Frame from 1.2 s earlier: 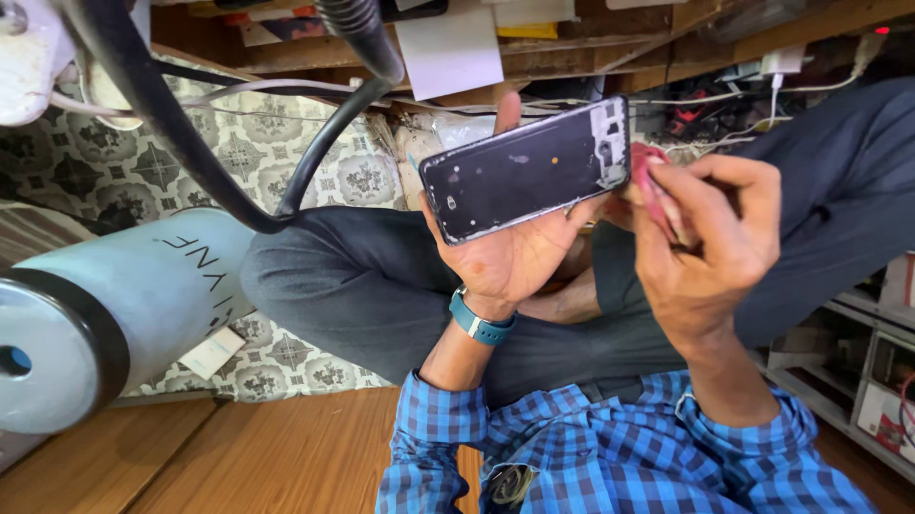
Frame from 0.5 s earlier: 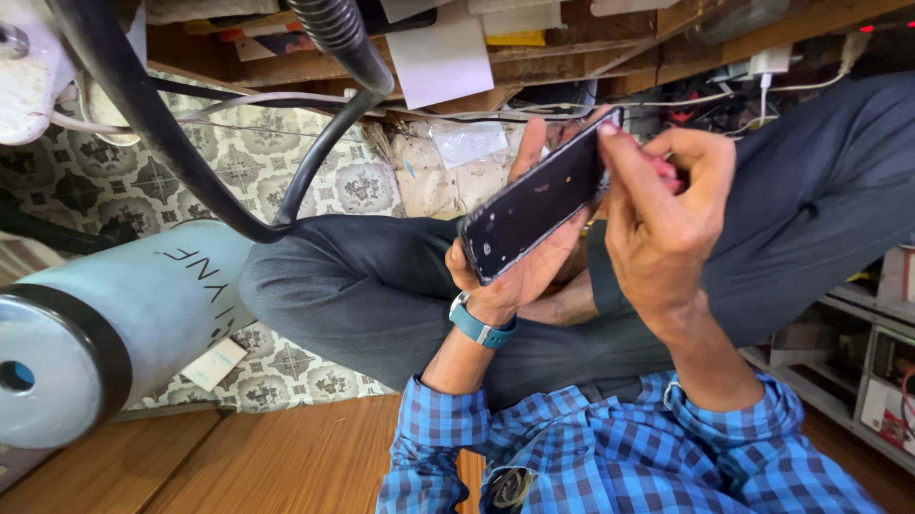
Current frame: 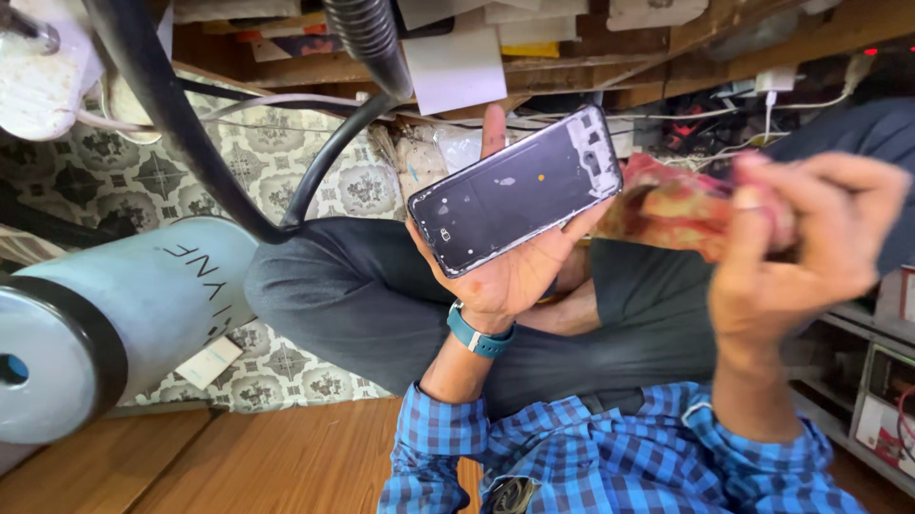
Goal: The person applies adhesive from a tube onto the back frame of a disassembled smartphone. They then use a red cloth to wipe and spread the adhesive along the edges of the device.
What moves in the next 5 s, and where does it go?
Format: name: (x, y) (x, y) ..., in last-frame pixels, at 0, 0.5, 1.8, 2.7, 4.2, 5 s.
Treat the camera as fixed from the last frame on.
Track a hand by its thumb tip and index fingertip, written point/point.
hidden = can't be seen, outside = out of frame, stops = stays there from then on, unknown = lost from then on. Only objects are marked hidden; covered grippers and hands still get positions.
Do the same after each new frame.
disassembled black smartphone: (515, 190) (522, 199) (512, 190) (505, 183) (518, 193) (521, 214)
red cloth: (693, 208) (649, 197) (628, 188) (652, 207) (606, 252) (687, 133)
left hand: (402, 214)/(498, 108) (411, 234)/(511, 117) (396, 212)/(502, 125) (397, 209)/(492, 118) (373, 194)/(512, 98) (405, 187)/(518, 106)
right hand: (749, 202)/(746, 182) (645, 189)/(656, 175) (610, 196)/(600, 178) (726, 192)/(717, 176) (680, 202)/(598, 218) (754, 134)/(743, 77)

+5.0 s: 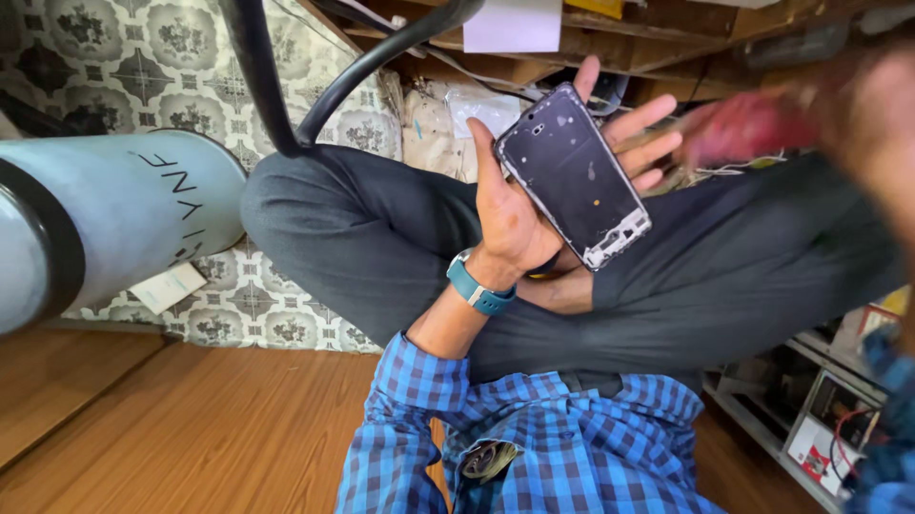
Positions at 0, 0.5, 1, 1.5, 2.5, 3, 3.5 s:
disassembled black smartphone: (573, 176) (554, 160) (545, 161) (572, 150) (556, 166) outside (545, 209)
red cloth: (743, 128) (687, 99) stops
left hand: (459, 121)/(592, 59) (447, 121)/(538, 67) (459, 148)/(530, 94) (523, 141)/(578, 89) (509, 139)/(584, 90) (740, 217)/outside (412, 163)/(548, 114)
right hand: (808, 142)/(815, 78) (613, 267)/(745, 134) (559, 251)/(644, 139) (558, 252)/(660, 149) (702, 166)/(704, 167) (709, 221)/(707, 229) unknown

